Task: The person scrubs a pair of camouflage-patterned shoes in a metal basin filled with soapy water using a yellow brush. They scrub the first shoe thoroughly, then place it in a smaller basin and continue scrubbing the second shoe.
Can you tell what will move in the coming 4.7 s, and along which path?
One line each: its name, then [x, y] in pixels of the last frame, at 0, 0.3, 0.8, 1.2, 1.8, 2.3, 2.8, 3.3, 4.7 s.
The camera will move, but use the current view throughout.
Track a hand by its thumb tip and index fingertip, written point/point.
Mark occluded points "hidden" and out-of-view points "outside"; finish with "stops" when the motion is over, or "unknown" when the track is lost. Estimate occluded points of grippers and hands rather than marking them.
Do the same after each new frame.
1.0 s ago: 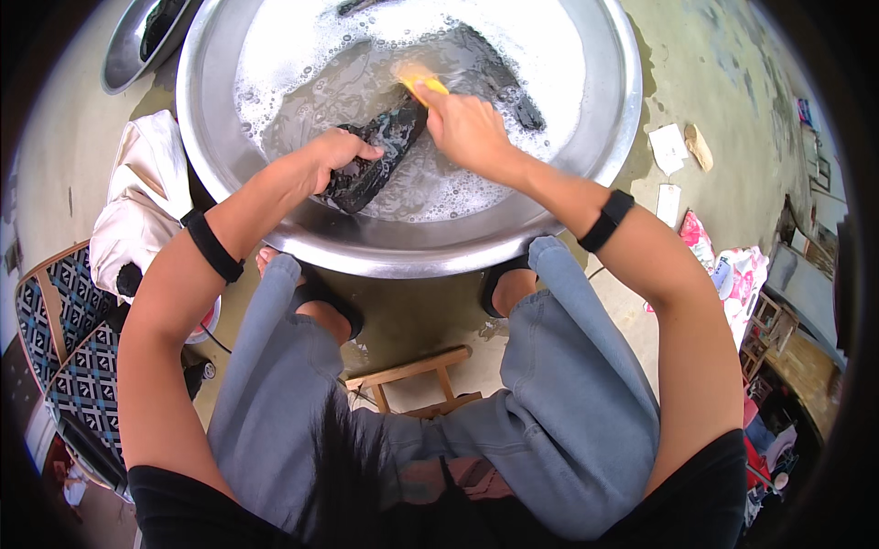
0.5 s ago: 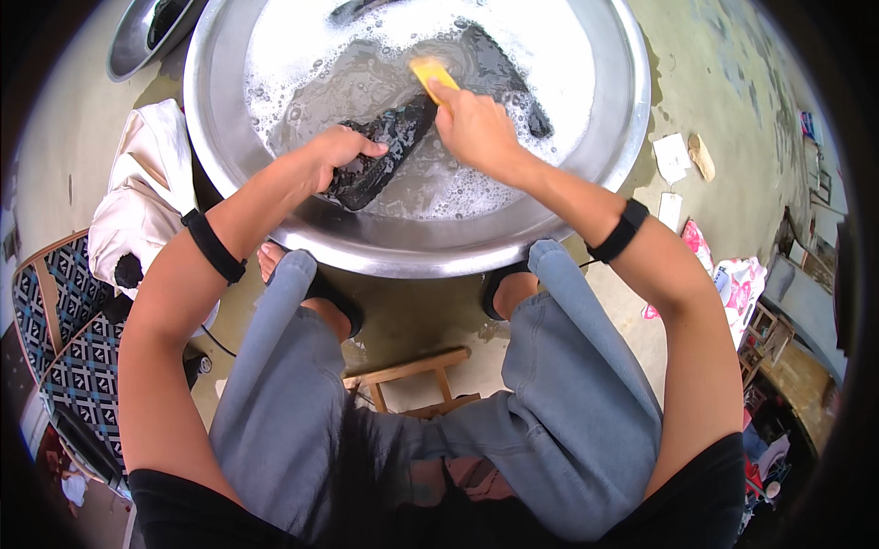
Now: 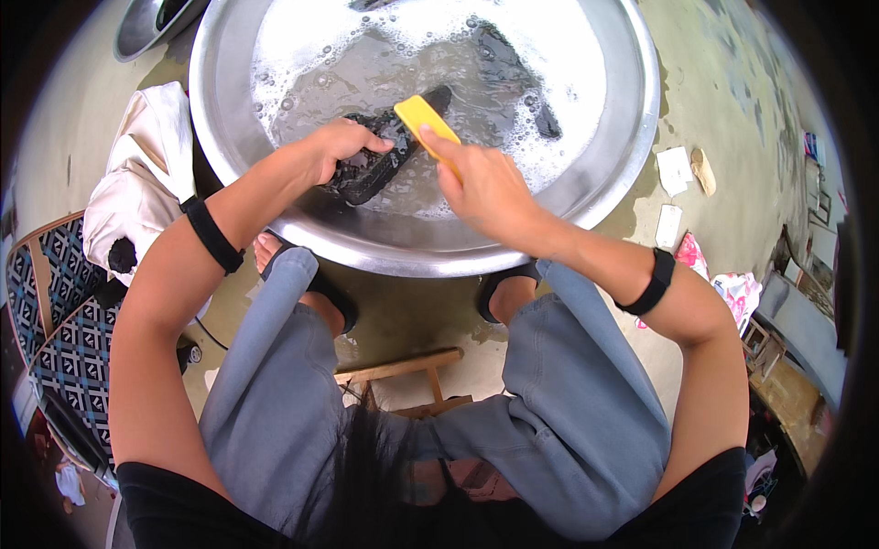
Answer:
dark camouflage shoe: [386, 147] [367, 140] [371, 145] [382, 144] [382, 133] [394, 130] [363, 152] [367, 159] [376, 116]
yellow scrub brush: [431, 129] [410, 99] [413, 122] [436, 85] [466, 77] [454, 66] [411, 91] [402, 85] [407, 56]
left hand: [391, 145]/[390, 147] [375, 133]/[369, 139] [382, 138]/[376, 143] [390, 142]/[383, 145] [378, 122]/[356, 71] [400, 145]/[400, 82] [390, 148]/[391, 99] [390, 145]/[397, 105] [386, 14]/[403, 42]
right hand: [449, 150]/[429, 119] [430, 137]/[408, 109] [434, 144]/[417, 118] [445, 117]/[433, 88] [460, 81]/[455, 62] [442, 97]/[444, 72] [412, 119]/[408, 93] [406, 115]/[402, 84] [411, 86]/[407, 58]

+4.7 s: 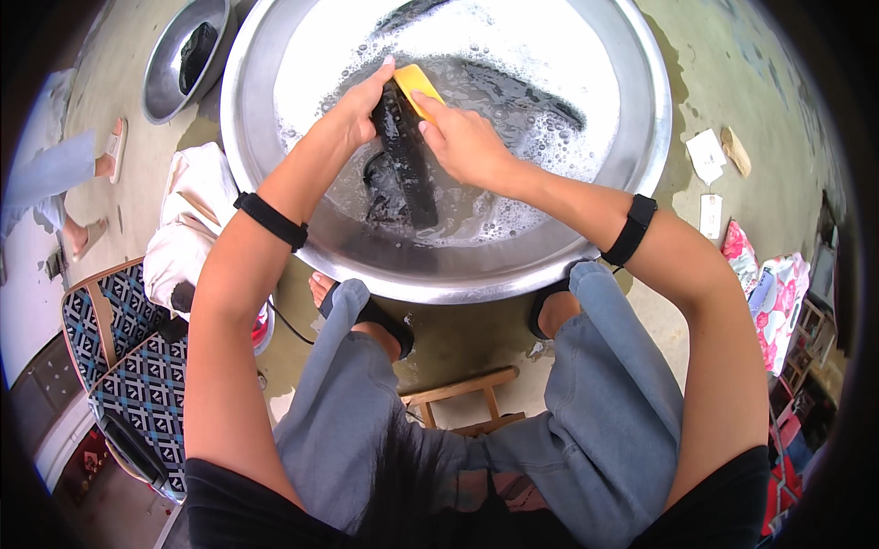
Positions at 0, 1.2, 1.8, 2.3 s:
dark camouflage shoe: [405, 154] [367, 121] [387, 136] [373, 130]
yellow scrub brush: [420, 93] [366, 91] [486, 144] [431, 108]
left hand: [391, 55]/[415, 79] [328, 93]/[346, 89] [338, 115]/[358, 113] [359, 142]/[341, 109]
right hand: [429, 121]/[421, 94] [383, 136]/[367, 95] [479, 149]/[481, 121] [423, 144]/[417, 105]

